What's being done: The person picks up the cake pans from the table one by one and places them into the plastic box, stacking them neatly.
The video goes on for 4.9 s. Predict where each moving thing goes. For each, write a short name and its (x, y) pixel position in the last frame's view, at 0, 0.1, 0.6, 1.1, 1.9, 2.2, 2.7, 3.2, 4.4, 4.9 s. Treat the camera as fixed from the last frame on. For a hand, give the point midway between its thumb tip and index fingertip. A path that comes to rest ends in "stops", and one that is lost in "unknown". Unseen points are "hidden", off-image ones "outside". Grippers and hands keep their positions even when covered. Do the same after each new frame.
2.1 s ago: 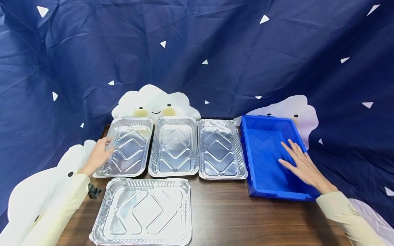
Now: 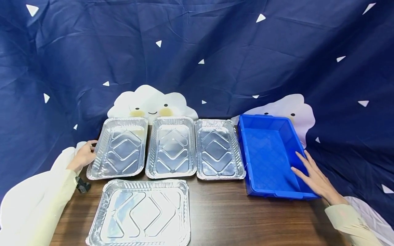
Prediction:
aluminum foil cake pan: (119, 148) (119, 147) (116, 144) (126, 139) (162, 143) (180, 143) (205, 145) (230, 146) (268, 151) (274, 153)
left hand: (99, 149) (98, 148) (95, 145) (104, 140) (142, 141) (159, 141) (184, 142) (209, 142) (253, 143) (259, 144)

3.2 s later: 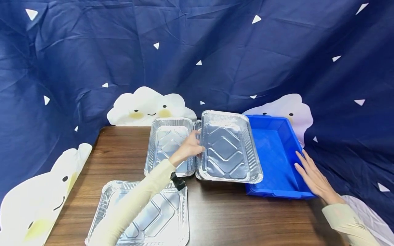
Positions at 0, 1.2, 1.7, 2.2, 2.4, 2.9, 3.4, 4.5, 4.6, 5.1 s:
aluminum foil cake pan: (228, 146) (267, 151) (273, 152) (273, 153) (272, 154) (271, 156) stops
left hand: (207, 142) (251, 143) (257, 144) (259, 149) (261, 152) (265, 149) (245, 137) (190, 137) (186, 138) (163, 142)

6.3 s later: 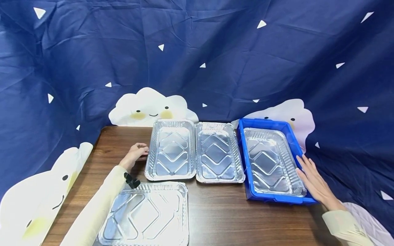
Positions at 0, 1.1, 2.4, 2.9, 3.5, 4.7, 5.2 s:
aluminum foil cake pan: (172, 150) (173, 150) (178, 145) (192, 143) (208, 145) (243, 149) (251, 151)
left hand: (152, 147) (157, 146) (160, 139) (171, 138) (187, 138) (222, 139) (231, 140)

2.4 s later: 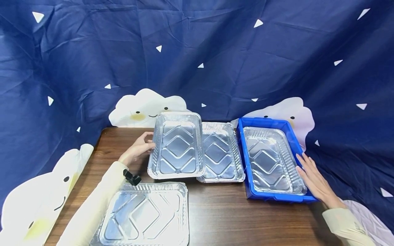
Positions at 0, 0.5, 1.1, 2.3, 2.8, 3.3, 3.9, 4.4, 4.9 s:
aluminum foil cake pan: (177, 145) (191, 143) (207, 145) (242, 148) (249, 150) (260, 151) (271, 153) (275, 154) (277, 155)
left hand: (159, 140) (171, 138) (187, 138) (221, 139) (230, 140) (241, 141) (253, 142) (259, 144) (260, 148)

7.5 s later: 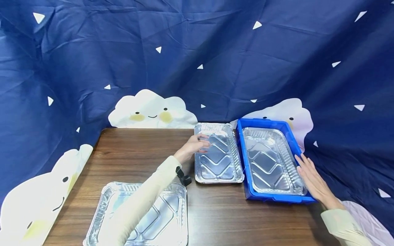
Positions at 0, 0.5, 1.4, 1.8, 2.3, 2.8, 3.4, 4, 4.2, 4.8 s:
aluminum foil cake pan: (217, 153) (217, 153) (217, 153) (217, 152) (217, 154) (216, 153) (217, 149) (224, 146) (229, 145) (245, 147)
left hand: (213, 142) (203, 145) (200, 151) (201, 152) (202, 151) (201, 149) (200, 145) (206, 140) (209, 139) (225, 139)

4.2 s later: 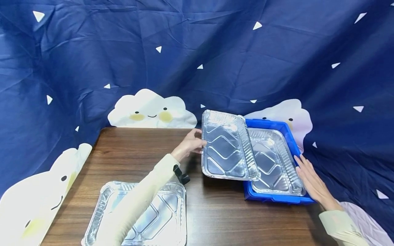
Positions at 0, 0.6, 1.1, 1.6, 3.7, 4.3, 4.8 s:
aluminum foil cake pan: (228, 145) (244, 147) (259, 148) (269, 152) (271, 159) stops
left hand: (209, 139) (225, 139) (239, 139) (247, 142) (259, 150) (238, 145) (217, 152)

